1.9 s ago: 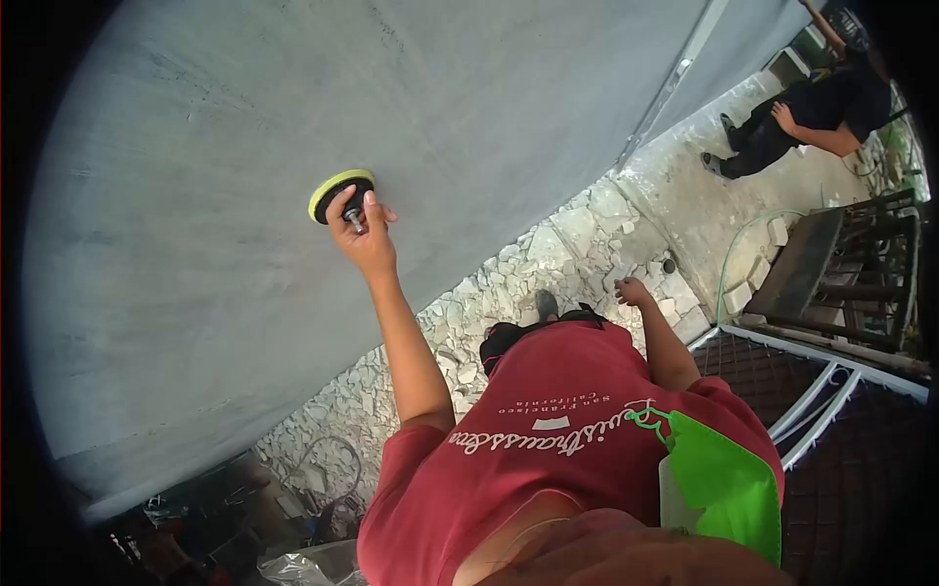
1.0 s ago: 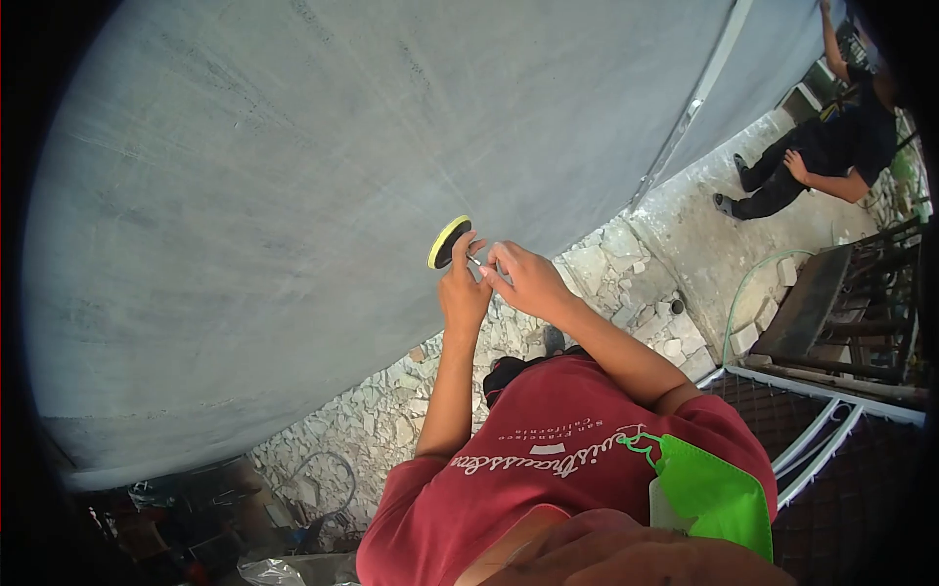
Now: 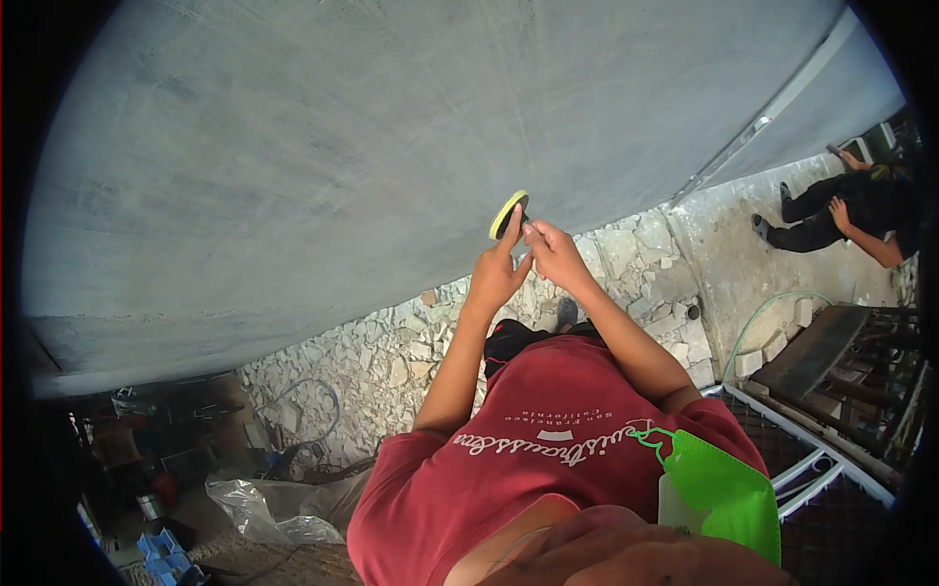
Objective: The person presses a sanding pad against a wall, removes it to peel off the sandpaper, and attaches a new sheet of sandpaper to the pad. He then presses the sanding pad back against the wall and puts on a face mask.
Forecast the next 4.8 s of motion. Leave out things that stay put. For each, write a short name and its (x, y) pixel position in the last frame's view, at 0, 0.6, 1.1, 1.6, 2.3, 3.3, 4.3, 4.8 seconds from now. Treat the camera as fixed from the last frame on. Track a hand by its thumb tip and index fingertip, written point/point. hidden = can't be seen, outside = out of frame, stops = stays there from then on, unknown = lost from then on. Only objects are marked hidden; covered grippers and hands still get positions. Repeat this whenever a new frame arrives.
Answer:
round yellow and black sanding pad: (509, 215) (547, 127) (496, 125) (484, 56) (553, 33) (479, 34) (542, 84) (534, 108)
left hand: (530, 258)/(514, 208) (303, 284)/(263, 286) (241, 310)/(219, 314) (235, 310)/(217, 311) (240, 303)/(227, 301) (243, 300)/(236, 299) stops
right hand: (524, 230)/(525, 246) (556, 144)/(556, 161) (499, 134)/(510, 158) (491, 58)/(502, 97) (575, 29)/(557, 62) (499, 29)/(507, 61) (552, 84)/(550, 110) (545, 108)/(540, 135)

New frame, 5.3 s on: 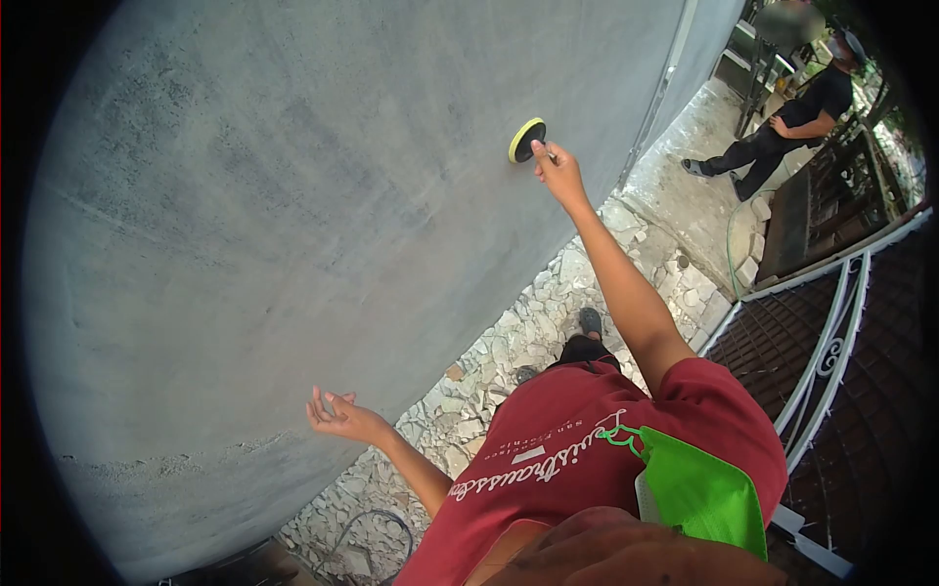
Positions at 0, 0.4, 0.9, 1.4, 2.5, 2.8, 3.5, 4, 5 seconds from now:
round yellow and black sanding pad: (527, 141) (523, 166) (479, 209) (468, 211) (468, 236) (466, 233) (439, 226) (406, 218) (402, 266)
left hand: (326, 399)/(308, 408) (396, 352)/(382, 345) (416, 331)/(406, 323) (416, 337)/(409, 330) (417, 340)/(409, 333) (416, 340)/(409, 333) (423, 330)/(416, 324) (420, 350)/(410, 344) (416, 342)/(406, 333)
right hand: (532, 144)/(540, 168) (527, 170)/(537, 194) (484, 217)/(502, 236) (472, 223)/(492, 243) (468, 243)/(475, 262) (468, 240)/(479, 257) (439, 232)/(453, 248) (409, 222)/(427, 245) (403, 274)/(422, 291)

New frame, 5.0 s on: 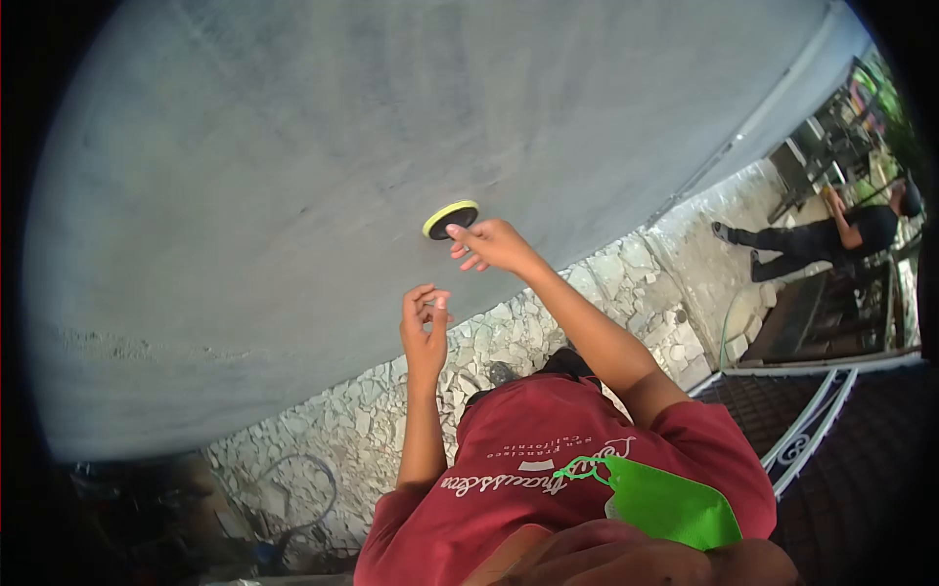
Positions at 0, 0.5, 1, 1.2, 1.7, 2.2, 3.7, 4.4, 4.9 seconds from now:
round yellow and black sanding pad: (450, 220) (450, 239) (416, 205) (427, 199) (283, 207) (406, 135) (643, 146) (649, 144) (653, 133)
left hand: (441, 299)/(431, 287) (459, 282)/(436, 257) (442, 245)/(428, 226) (434, 225)/(424, 209) (290, 216)/(261, 225) (417, 144)/(384, 143) (641, 163)/(652, 155) (646, 161)/(657, 157) (651, 150)/(661, 146)
right hand: (451, 228)/(459, 251) (445, 249)/(456, 271) (430, 210)/(416, 241) (447, 206)/(427, 240) (626, 326)/(630, 339) (668, 346)/(661, 359) (695, 307)/(689, 319) stops

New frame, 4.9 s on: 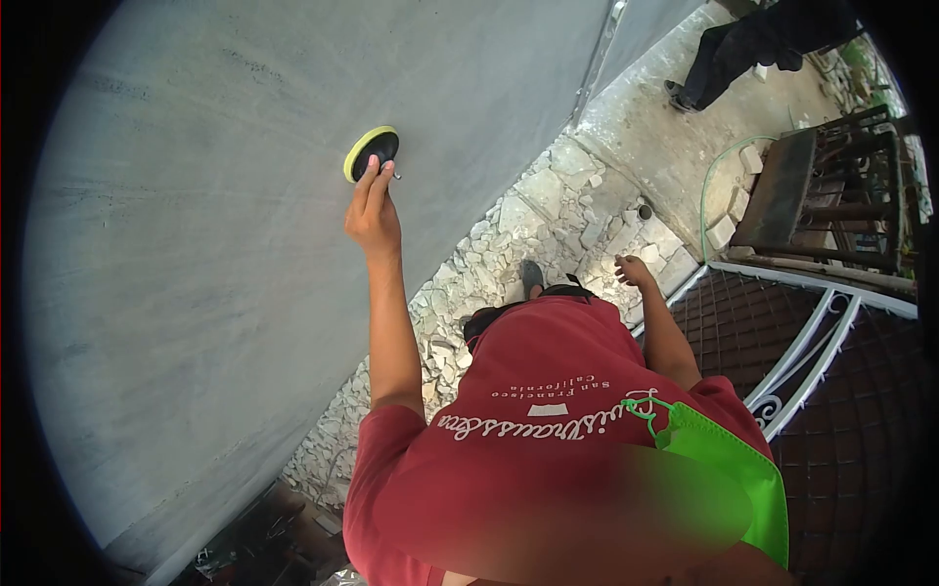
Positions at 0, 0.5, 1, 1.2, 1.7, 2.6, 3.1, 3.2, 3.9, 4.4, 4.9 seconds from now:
round yellow and black sanding pad: (371, 152) (364, 160) (398, 149) (384, 144) (435, 165) (394, 239) (428, 202) (393, 236) (551, 97) (558, 136) (477, 202)
left hand: (382, 173)/(389, 163) (373, 180)/(376, 171) (408, 170)/(408, 157) (394, 164)/(378, 149) (418, 275)/(395, 265) (410, 353)/(404, 348) (406, 358)/(403, 356) (405, 349)/(402, 345) (409, 315)/(403, 310) (424, 263)/(419, 258) (478, 226)/(474, 215)
right hand: (616, 254)/(615, 265) (593, 243)/(598, 253) (433, 168)/(446, 173) (396, 164)/(415, 167) (436, 175)/(454, 180) (394, 245)/(410, 239) (426, 214)/(441, 213) (394, 248)/(409, 248) (546, 106)/(553, 112) (561, 149)/(554, 148) (481, 227)/(470, 203)

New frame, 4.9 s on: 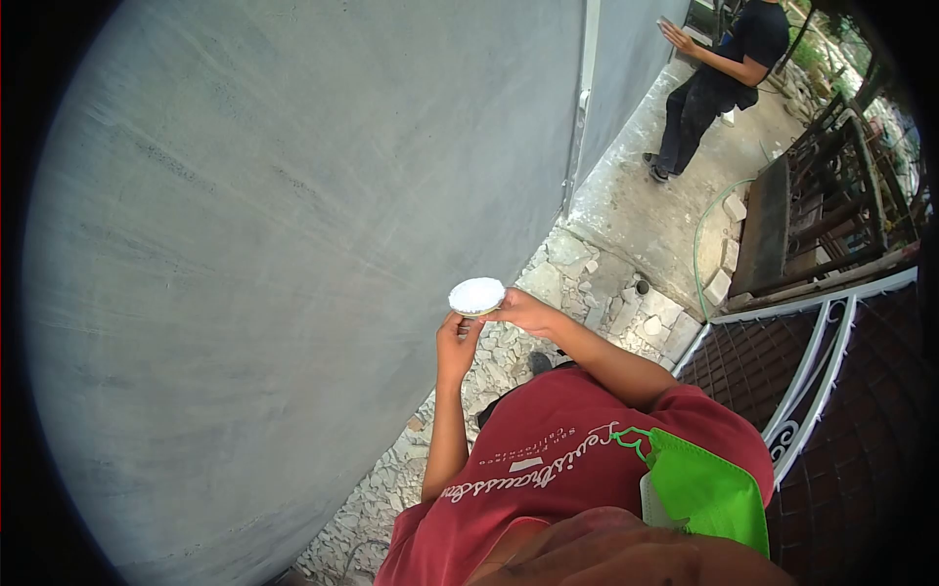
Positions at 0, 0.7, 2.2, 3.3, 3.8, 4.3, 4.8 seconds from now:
round yellow and black sanding pad: (477, 297) (488, 310) (487, 304) (457, 327) (464, 325) (448, 337) (414, 311)
left hand: (480, 319)/(476, 309) (498, 330)/(507, 333) (487, 326)/(502, 337) (462, 338)/(472, 309) (467, 334)/(483, 311) (459, 346)/(465, 322) (368, 422)/(369, 409)
right hand: (482, 319)/(471, 299) (504, 331)/(490, 325) (484, 320)/(476, 322) (480, 327)/(478, 347) (484, 334)/(490, 339) (473, 336)/(480, 358) (430, 321)/(435, 328)

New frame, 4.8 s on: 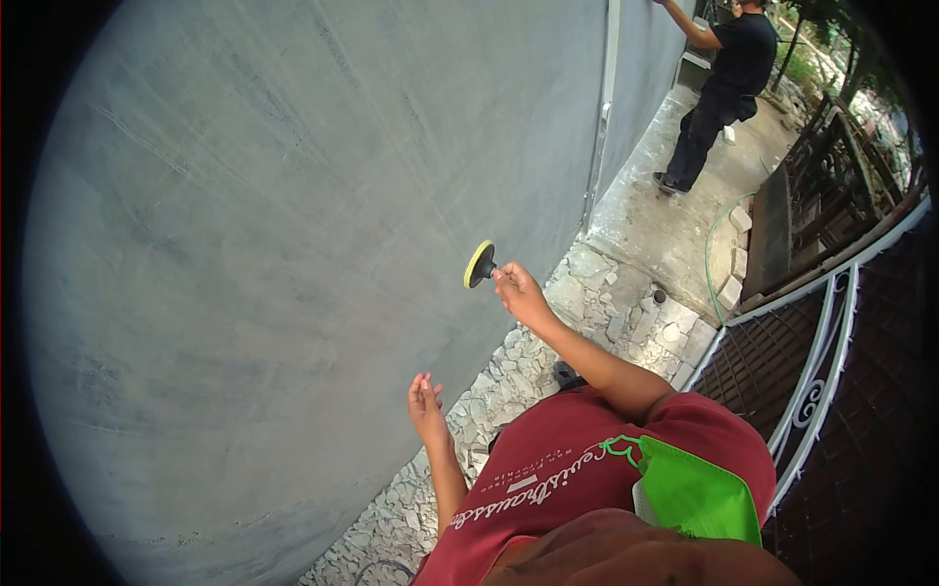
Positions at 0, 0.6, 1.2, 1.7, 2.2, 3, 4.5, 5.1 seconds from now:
round yellow and black sanding pad: (480, 264) (410, 273) (413, 273) (410, 274) (415, 270) (420, 255) (428, 245) (445, 214)
left hand: (422, 383)/(420, 374) (267, 494)/(258, 499) (268, 481)/(258, 484) (269, 480)/(264, 479) (281, 496)/(277, 493) (285, 483)/(299, 485) (298, 511)/(301, 497) (333, 514)/(335, 521)
right hand: (496, 271)/(498, 282) (420, 281)/(426, 288) (416, 281)/(435, 287) (413, 281)/(434, 288) (418, 275)/(437, 286) (424, 258)/(441, 271) (431, 245)/(448, 257) (448, 215)/(469, 224)

